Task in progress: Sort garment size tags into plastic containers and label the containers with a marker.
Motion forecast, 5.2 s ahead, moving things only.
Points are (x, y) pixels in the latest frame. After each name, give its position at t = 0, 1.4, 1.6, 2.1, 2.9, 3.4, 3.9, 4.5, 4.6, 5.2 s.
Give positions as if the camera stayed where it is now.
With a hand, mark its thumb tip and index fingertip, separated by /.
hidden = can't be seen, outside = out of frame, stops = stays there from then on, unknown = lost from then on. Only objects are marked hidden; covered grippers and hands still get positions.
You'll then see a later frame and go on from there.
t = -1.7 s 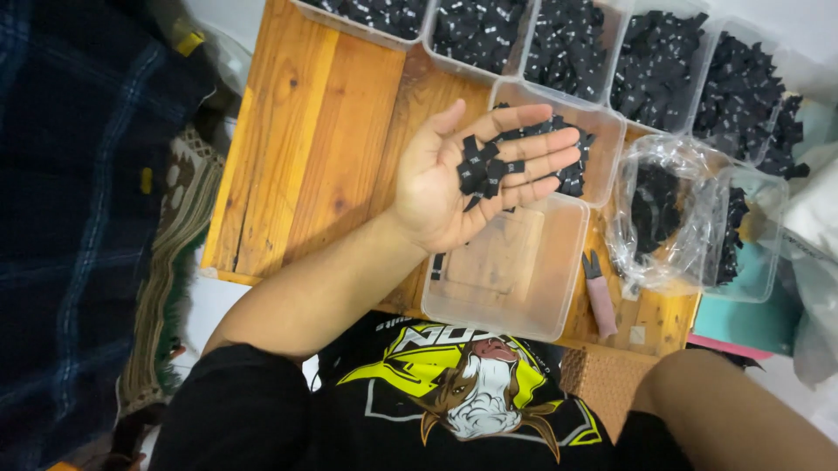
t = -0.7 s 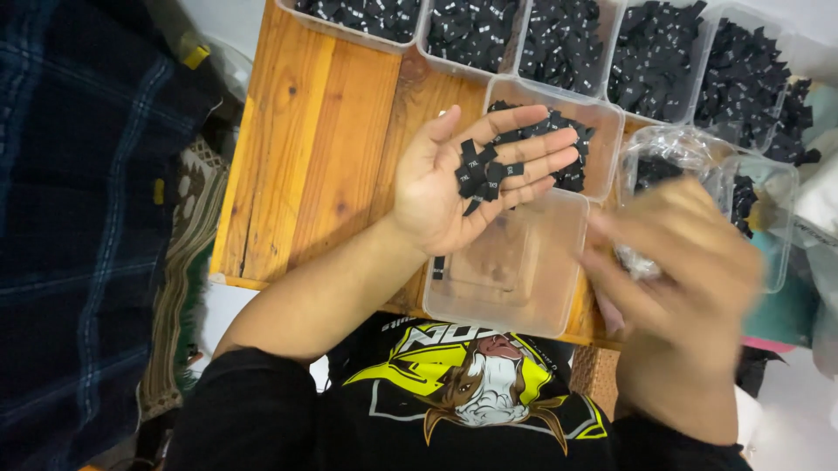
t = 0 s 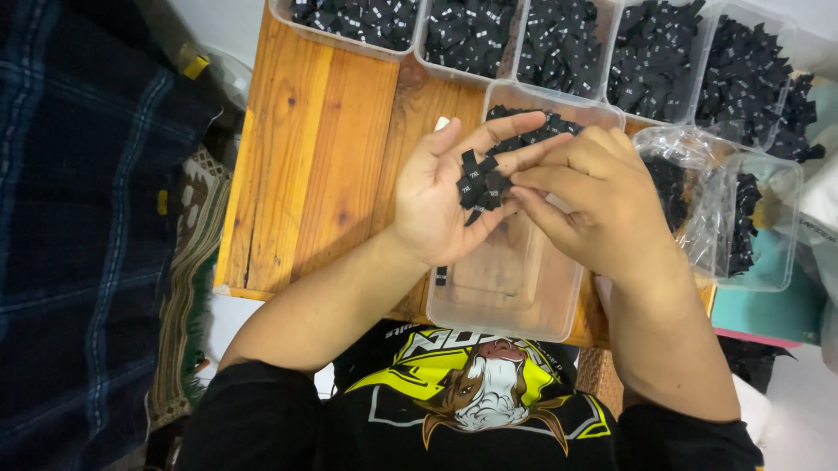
left hand: (454, 118)/(540, 121) (458, 117)/(540, 118) (456, 119)/(535, 118) (464, 122)/(538, 120) (455, 111)/(524, 113) (481, 132)/(540, 124) (480, 131)/(540, 125) (475, 123)/(538, 123) (466, 118)/(534, 118) (469, 129)/(527, 116)
right hand: (512, 186)/(518, 181) (519, 188)/(529, 170) (514, 194)/(512, 173) (506, 194)/(510, 171) (545, 175)/(555, 151) (511, 187)/(510, 164) (514, 181)/(513, 161) (534, 171)/(534, 157) (571, 138)/(574, 135) (481, 201)/(495, 180)

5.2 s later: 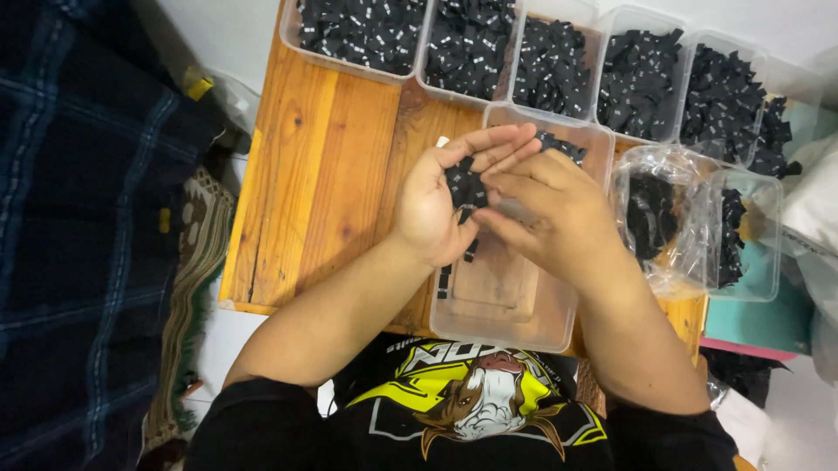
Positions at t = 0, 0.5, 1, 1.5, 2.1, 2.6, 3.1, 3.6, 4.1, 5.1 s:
left hand: (463, 145)/(517, 133) (461, 141)/(515, 131) (459, 143)/(511, 131) (460, 144)/(514, 130) (454, 152)/(526, 134) (439, 142)/(512, 125) (434, 142)/(509, 124) (444, 147)/(511, 129) (443, 144)/(507, 125) (466, 146)/(510, 138)
right hand: (476, 212)/(489, 192) (552, 163)/(557, 155) (493, 211)/(493, 198) (554, 173)/(547, 176) (492, 197)/(499, 188) (546, 165)/(554, 146) (466, 195)/(473, 186) (543, 166)/(545, 151) (551, 214)/(543, 205) (531, 165)/(538, 167)

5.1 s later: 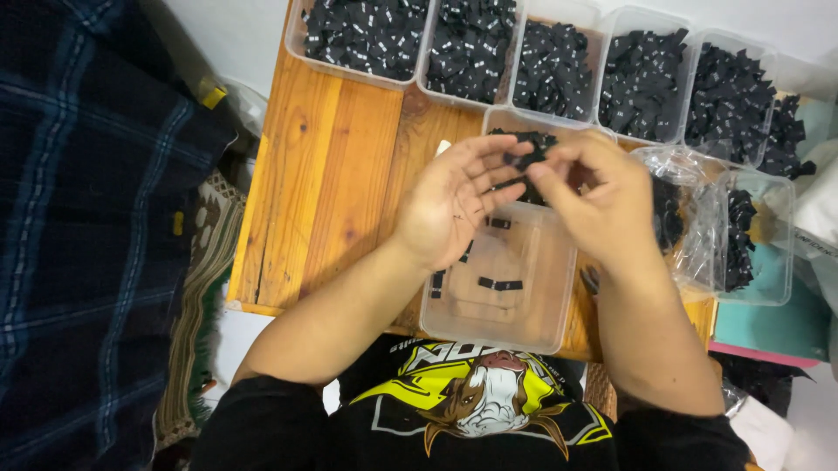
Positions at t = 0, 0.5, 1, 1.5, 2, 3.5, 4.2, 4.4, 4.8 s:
pink thread snips: (591, 280) (591, 280) hidden hidden hidden (675, 301) (700, 274) (699, 271) (692, 267)
black size tag: (534, 157) (530, 168) (496, 153) (515, 160) (516, 163) (684, 204) (703, 227) (699, 225) (688, 223)
left hand: (469, 151)/(513, 142) (514, 173)/(516, 168) (496, 156)/(501, 157) (506, 165)/(510, 166) (505, 166)/(512, 163) (679, 212)/(683, 201) (705, 230)/(703, 227) (700, 230)/(697, 226) (691, 227)/(690, 224)
right hand: (536, 169)/(542, 171) (538, 172)/(546, 166) (551, 158)/(555, 154) (540, 163)/(539, 149) (563, 146)/(570, 132) (679, 303)/(654, 271) (698, 265)/(686, 245) (696, 262)/(682, 244) (688, 257)/(672, 241)

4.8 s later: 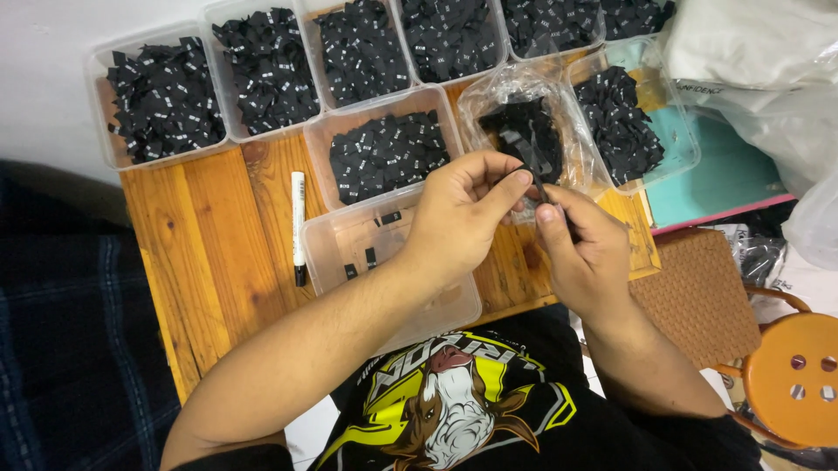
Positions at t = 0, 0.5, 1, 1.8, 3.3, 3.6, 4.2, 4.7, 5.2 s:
pink thread snips: (555, 211) (550, 204) (602, 190) (544, 259) (518, 251) stops
left hand: (528, 177)/(532, 172) (510, 171)/(517, 162) (413, 143)/(420, 123) (360, 199)/(367, 192) (417, 256)/(418, 256) (393, 243)/(406, 239) (406, 206)/(402, 173) (423, 254)/(424, 259) (422, 219)/(431, 209)
right hand: (546, 203)/(529, 193) (559, 199)/(536, 187) (601, 195)/(590, 175) (531, 271)/(526, 227) (507, 259)/(515, 228) stops

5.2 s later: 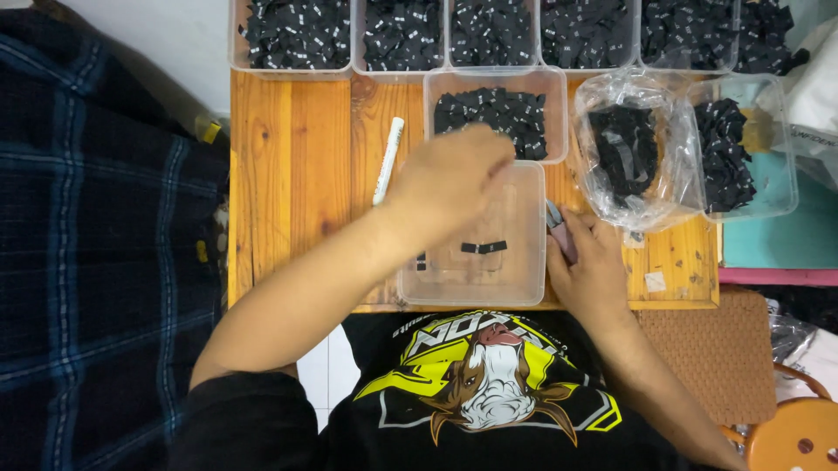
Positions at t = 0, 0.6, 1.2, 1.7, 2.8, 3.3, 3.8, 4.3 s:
pink thread snips: (560, 234) (562, 237) (560, 235) (558, 233) (532, 216) (532, 216) (532, 216) hidden
strip of black size tags: (422, 260) (422, 260) hidden hidden (470, 101) (463, 97) (479, 89) (484, 95)
left hand: (496, 170)/(505, 164) (453, 188)/(470, 185) (427, 227)/(428, 238) (427, 225)/(427, 233) (473, 104)/(472, 95) (462, 106)/(466, 84) (467, 102)/(469, 81) (473, 102)/(478, 93)
right hand: (552, 239)/(565, 209) (552, 242)/(562, 210) (549, 235)/(560, 211) (548, 235)/(559, 211) (472, 137)/(483, 87) (482, 107)/(485, 93) (504, 98)/(511, 98) (494, 107)/(505, 93)

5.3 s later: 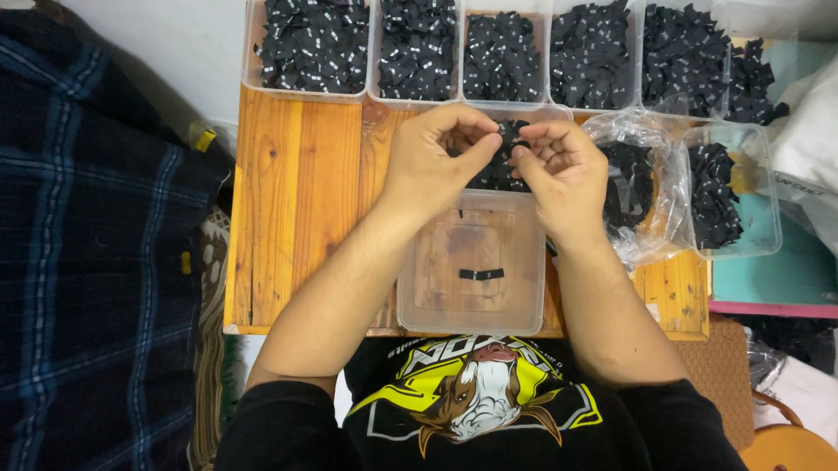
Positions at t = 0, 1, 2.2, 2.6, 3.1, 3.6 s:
strip of black size tags: (509, 136) (507, 141) (510, 134) (514, 137) (599, 154) hidden
left hand: (497, 137)/(496, 126) (498, 148)/(500, 140) (488, 140)/(493, 128) (494, 149)/(500, 124) (442, 155)/(450, 145) (416, 180)/(460, 158)
right hand: (517, 148)/(525, 131) (518, 147)/(528, 131) (527, 143)/(529, 129) (531, 148)/(534, 107) (628, 156)/(649, 131) (624, 233)/(635, 213)

